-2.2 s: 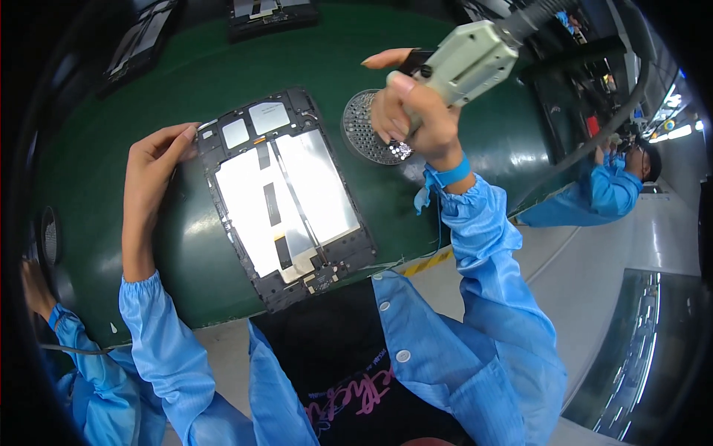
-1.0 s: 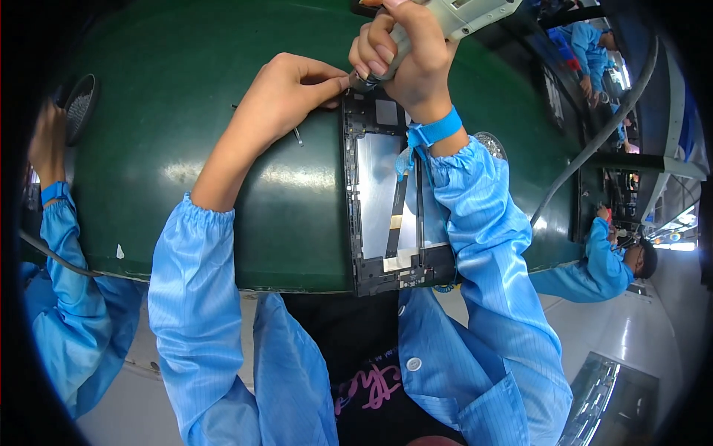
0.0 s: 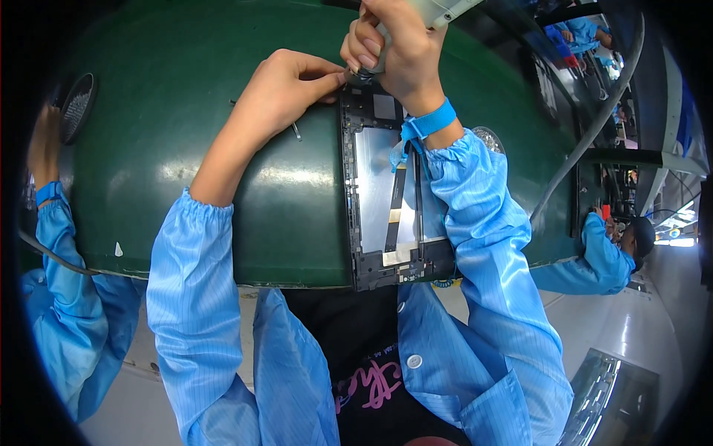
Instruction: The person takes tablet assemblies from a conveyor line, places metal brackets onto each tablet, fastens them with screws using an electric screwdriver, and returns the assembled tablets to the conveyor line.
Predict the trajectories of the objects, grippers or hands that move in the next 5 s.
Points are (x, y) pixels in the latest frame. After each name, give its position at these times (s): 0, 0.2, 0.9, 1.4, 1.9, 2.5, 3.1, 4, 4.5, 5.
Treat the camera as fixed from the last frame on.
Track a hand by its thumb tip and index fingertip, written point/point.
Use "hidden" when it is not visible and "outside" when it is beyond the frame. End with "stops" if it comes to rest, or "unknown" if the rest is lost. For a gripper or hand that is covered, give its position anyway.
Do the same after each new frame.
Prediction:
electric screwdriver: (429, 13) (435, 13) outside (586, 105) (582, 151) (579, 147) (588, 161) (567, 153) stops
open tablet assembly: (393, 190) (402, 190) (453, 203) (480, 69) outside stops
open tablet assembly: hidden hidden outside outside outside outside (407, 176) stops
small metal bracket: hidden hidden hidden hidden hidden hidden hidden (268, 19) (293, 4) (333, 37)
left hand: (342, 78)/(342, 75) (348, 80)/(345, 77) (370, 280)/(376, 234) (397, 107)/(396, 69) outside outside (326, 166)/(310, 140) (267, 18)/(265, 7) (290, 16)/(291, 4) (325, 44)/(318, 38)
right hand: outside/(370, 26) outside/(378, 23) outside (560, 88)/(553, 85) (561, 133)/(556, 125) (551, 129)/(545, 119) (558, 143)/(552, 134) (533, 141)/(517, 136) (526, 141)/(520, 141) (532, 145)/(526, 122)

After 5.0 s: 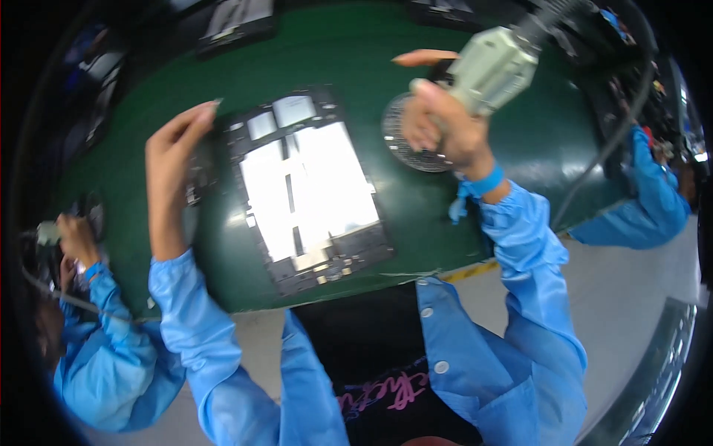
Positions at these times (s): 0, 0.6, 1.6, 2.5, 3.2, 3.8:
electric screwdriver: (488, 72) (521, 65) (213, 28) (220, 42) (205, 71) (200, 77)
open tablet assembly: (308, 190) (308, 190) (313, 201) (314, 204) stops
small metal bracket: (217, 103) (237, 114) (251, 125) (249, 127) (245, 130) (242, 138)
left hand: (209, 116)/(211, 108) (229, 123)/(232, 116) (239, 130)/(250, 123) (240, 130)/(251, 122) (235, 132)/(247, 134) (236, 136)/(244, 140)
right hand: (417, 87)/(403, 63) (456, 67)/(430, 56) (172, 70)/(184, 84) (179, 74)/(182, 86) (164, 86)/(181, 101) (224, 16)/(164, 83)

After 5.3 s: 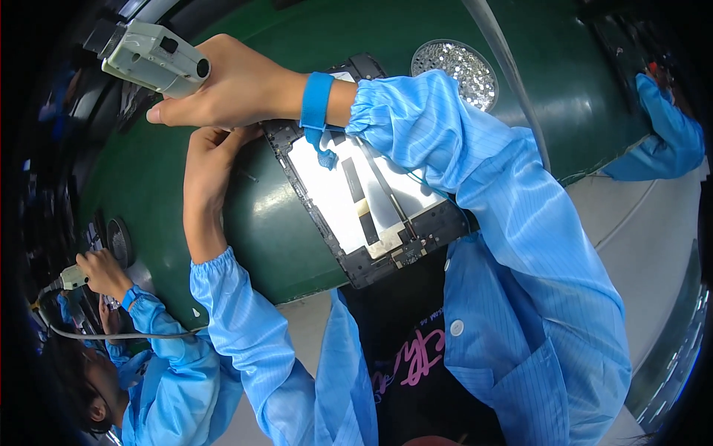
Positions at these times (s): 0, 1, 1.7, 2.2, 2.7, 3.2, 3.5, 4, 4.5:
electric screwdriver: (156, 60) (182, 45) hidden (582, 0) (572, 14) (572, 19) (569, 20) (574, 15) (539, 12)
open tablet assembly: (362, 184) (374, 178) (305, 87) outside outside stops
open tablet assembly: outside outside outside outside outside outside outside (369, 170) (369, 170)
small metal bracket: hidden hidden hidden hidden hidden (240, 60) (240, 60) (240, 60) (266, 48)
left hand: (250, 125)/(258, 120) (324, 215)/(292, 184) (242, 172)/(240, 119) (337, 52)/(321, 12) outside outside/(203, 22) (189, 23)/(203, 29) (311, 205)/(289, 206) (260, 55)/(254, 51)
right hand: (166, 126)/(181, 111) (166, 108)/(197, 101) outside outside (525, 1)/outside (527, 9)/(520, 1) (522, 10)/(515, 3) (521, 7)/outside (475, 25)/(466, 26)

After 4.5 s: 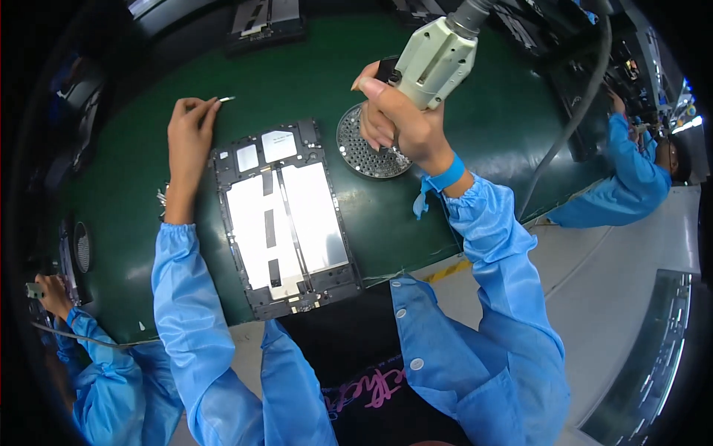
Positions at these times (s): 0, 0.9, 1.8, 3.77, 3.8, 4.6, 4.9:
electric screwdriver: (435, 64) (440, 78) (457, 75) (187, 99) (187, 100) (183, 113) (183, 93)
open tablet assembly: (285, 220) (285, 220) (285, 220) (293, 237) stops
small metal bracket: (224, 99) (202, 103) (227, 145) (231, 166) (231, 165) hidden hidden
left hand: (217, 105)/(214, 100) (198, 100)/(198, 91) (217, 148)/(220, 142) (221, 172)/(231, 164) (221, 172)/(231, 164) (208, 161)/(219, 158) (226, 131)/(225, 113)
right hand: (368, 87)/(365, 88) (372, 101)/(372, 105) (399, 84)/(372, 72) (153, 129)/(156, 134) (152, 131)/(154, 134) (147, 130)/(153, 140) (149, 154)/(162, 155)

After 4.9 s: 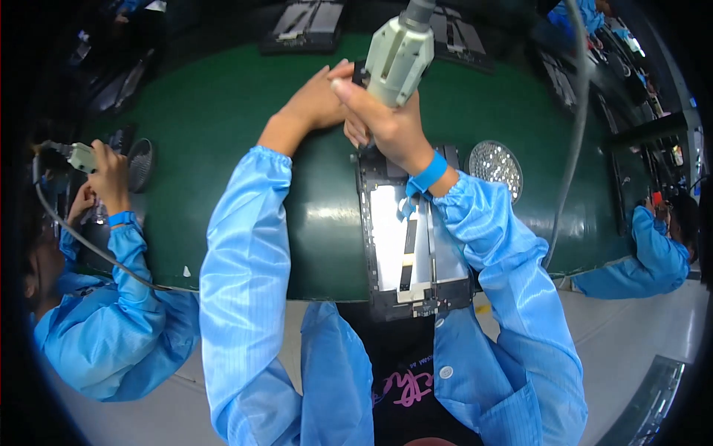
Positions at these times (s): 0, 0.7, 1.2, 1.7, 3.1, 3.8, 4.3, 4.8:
electric screwdriver: (398, 61) (477, 41) (564, 110) (581, 148) (572, 144) (553, 143) (547, 148) (539, 145)
open tablet assembly: (414, 232) (405, 222) (371, 69) (367, 20) (371, 29) stops
open tablet assembly: (459, 37) (459, 37) (459, 37) (459, 37) (402, 189) (409, 197) stops
left hand: (361, 110)/(360, 94) (412, 310)/(415, 270) (361, 120)/(357, 87) (355, 53)/(350, 30) (366, 209)/(344, 182) (290, 121)/(268, 136) (299, 98)/(292, 91) (305, 101)/(303, 90)
right hand: (336, 92)/(338, 100) (427, 52)/(416, 54) (533, 107)/(525, 99) (557, 135)/(553, 129) (542, 134)/(536, 122) (513, 144)/(506, 136) (507, 150)/(502, 147) (507, 150)/(502, 153)

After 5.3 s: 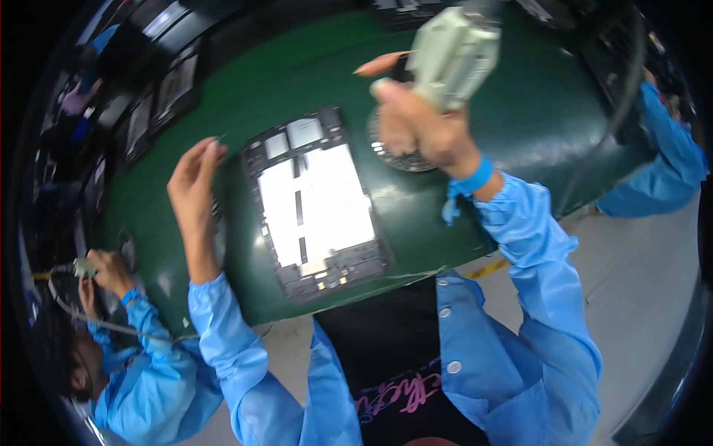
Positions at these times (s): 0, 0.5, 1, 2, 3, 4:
electric screwdriver: (451, 61) (475, 52) (476, 51) (479, 53) (207, 100) (209, 122)
open tablet assembly: (315, 203) (315, 203) (315, 203) (315, 203) (350, 241) (347, 243)
small metal bracket: (221, 138) (258, 133) (251, 137) (255, 139) (278, 171) (276, 175)
left hand: (213, 149)/(213, 139) (253, 138)/(252, 132) (245, 142)/(249, 139) (247, 147)/(252, 142) (270, 179)/(270, 171) (269, 181)/(272, 173)
right hand: (378, 94)/(368, 76) (407, 73)/(383, 62) (400, 78)/(386, 63) (407, 77)/(382, 58) (190, 151)/(196, 152) (193, 158)/(196, 154)

